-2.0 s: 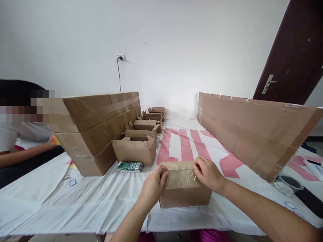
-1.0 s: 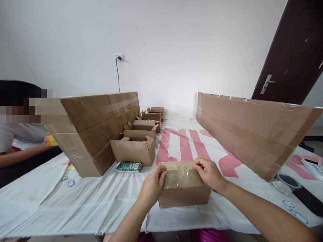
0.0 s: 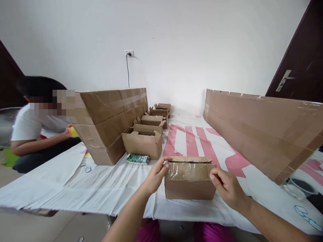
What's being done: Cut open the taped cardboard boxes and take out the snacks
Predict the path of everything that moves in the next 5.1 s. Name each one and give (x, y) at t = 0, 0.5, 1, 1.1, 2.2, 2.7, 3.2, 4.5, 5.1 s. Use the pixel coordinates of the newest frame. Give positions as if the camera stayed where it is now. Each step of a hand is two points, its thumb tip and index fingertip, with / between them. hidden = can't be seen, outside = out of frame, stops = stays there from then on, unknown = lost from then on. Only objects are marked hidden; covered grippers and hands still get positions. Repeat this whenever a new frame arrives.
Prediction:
strip of packing tape: hidden hidden hidden hidden hidden hidden (206, 232) (201, 223) (199, 221)
left hand: (170, 163)/(172, 161) (169, 162)/(169, 159) (165, 162)/(168, 162) (165, 162)/(167, 164) (162, 170)/(164, 172) (182, 211)/(182, 216) outside (202, 225)/(198, 227) (199, 226)/(194, 229)
right hand: (214, 176)/(212, 179) (211, 180)/(211, 191) (202, 180)/(196, 184) (201, 179)/(198, 184) (201, 229)/(198, 233) unknown

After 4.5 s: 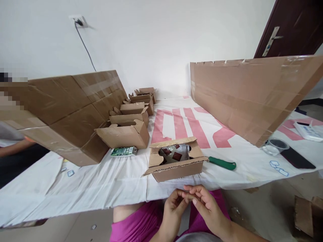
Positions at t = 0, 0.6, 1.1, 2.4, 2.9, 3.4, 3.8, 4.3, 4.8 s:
small taped cardboard box: (177, 161) (177, 161) (177, 161) (177, 161) (177, 161) (178, 164) (178, 163) (170, 157) (173, 171)
white and brown snack packet: (175, 153) (175, 153) (175, 153) (175, 153) (175, 153) (169, 154) (170, 154) (204, 111) (207, 141)
strip of packing tape: (188, 196) (186, 195) (195, 206) hidden hidden hidden hidden hidden hidden
left hand: (190, 197)/(187, 199) (186, 200)/(183, 202) (195, 207)/(196, 207) (171, 192)/(173, 192) (145, 180)/(141, 172) (160, 179)/(158, 177) (157, 179)/(158, 172) (145, 180)/(149, 173) (148, 197)/(152, 185)
right hand: (194, 198)/(191, 195) (195, 196)/(192, 190) (199, 205)/(198, 206) unknown

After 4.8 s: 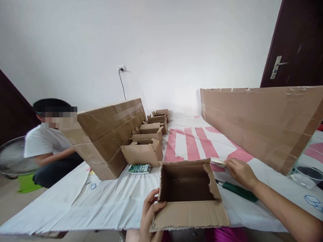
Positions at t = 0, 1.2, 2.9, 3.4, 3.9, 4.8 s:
small taped cardboard box: (188, 192) (192, 214) (189, 181) (191, 185) (193, 187) (191, 185)
white and brown snack packet: (220, 163) (227, 175) stops
left hand: (164, 218)/(167, 206) (165, 202)/(165, 188) (165, 169)/(170, 168) unknown
right hand: (228, 164)/(224, 166) (215, 196)/(208, 198) (200, 153)/(202, 160) (207, 152)/(205, 157) (221, 179)/(218, 177) (211, 178)/(211, 178)

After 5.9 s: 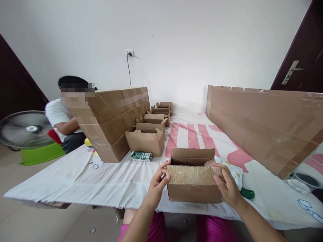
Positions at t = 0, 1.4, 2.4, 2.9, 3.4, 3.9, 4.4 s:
green utility knife: (244, 192) hidden (206, 200) (203, 196) (203, 193) (204, 200) (202, 201)
left hand: (169, 175)/(169, 178) (171, 174)/(174, 164) (172, 174)/(175, 165) (172, 175)/(176, 166) (171, 174)/(174, 165) (173, 176)/(175, 165) (176, 178)/(176, 166)

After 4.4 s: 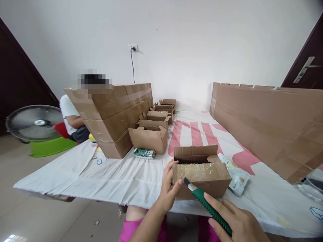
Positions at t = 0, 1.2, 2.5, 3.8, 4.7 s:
small taped cardboard box: (200, 174) (200, 174) (188, 162) stops
green utility knife: (209, 205) (204, 202) (200, 195) (225, 197) hidden
left hand: (180, 179)/(180, 165) (180, 177)/(182, 165) (186, 179)/(190, 186) (187, 177)/(189, 182) (185, 175)/(188, 183)
right hand: (214, 216)/(204, 194) (209, 215)/(203, 191) (204, 211)/(202, 187) (231, 204)/(225, 192) (199, 161)/(198, 166)

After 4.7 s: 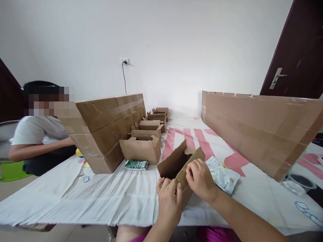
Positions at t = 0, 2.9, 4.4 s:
small taped cardboard box: (181, 171) (180, 196) (162, 186)
left hand: (177, 184)/(181, 191) (156, 209)/(155, 212) (136, 200)/(130, 188)
right hand: (190, 168)/(189, 173) (234, 218)/(233, 204) (200, 218)/(197, 198)

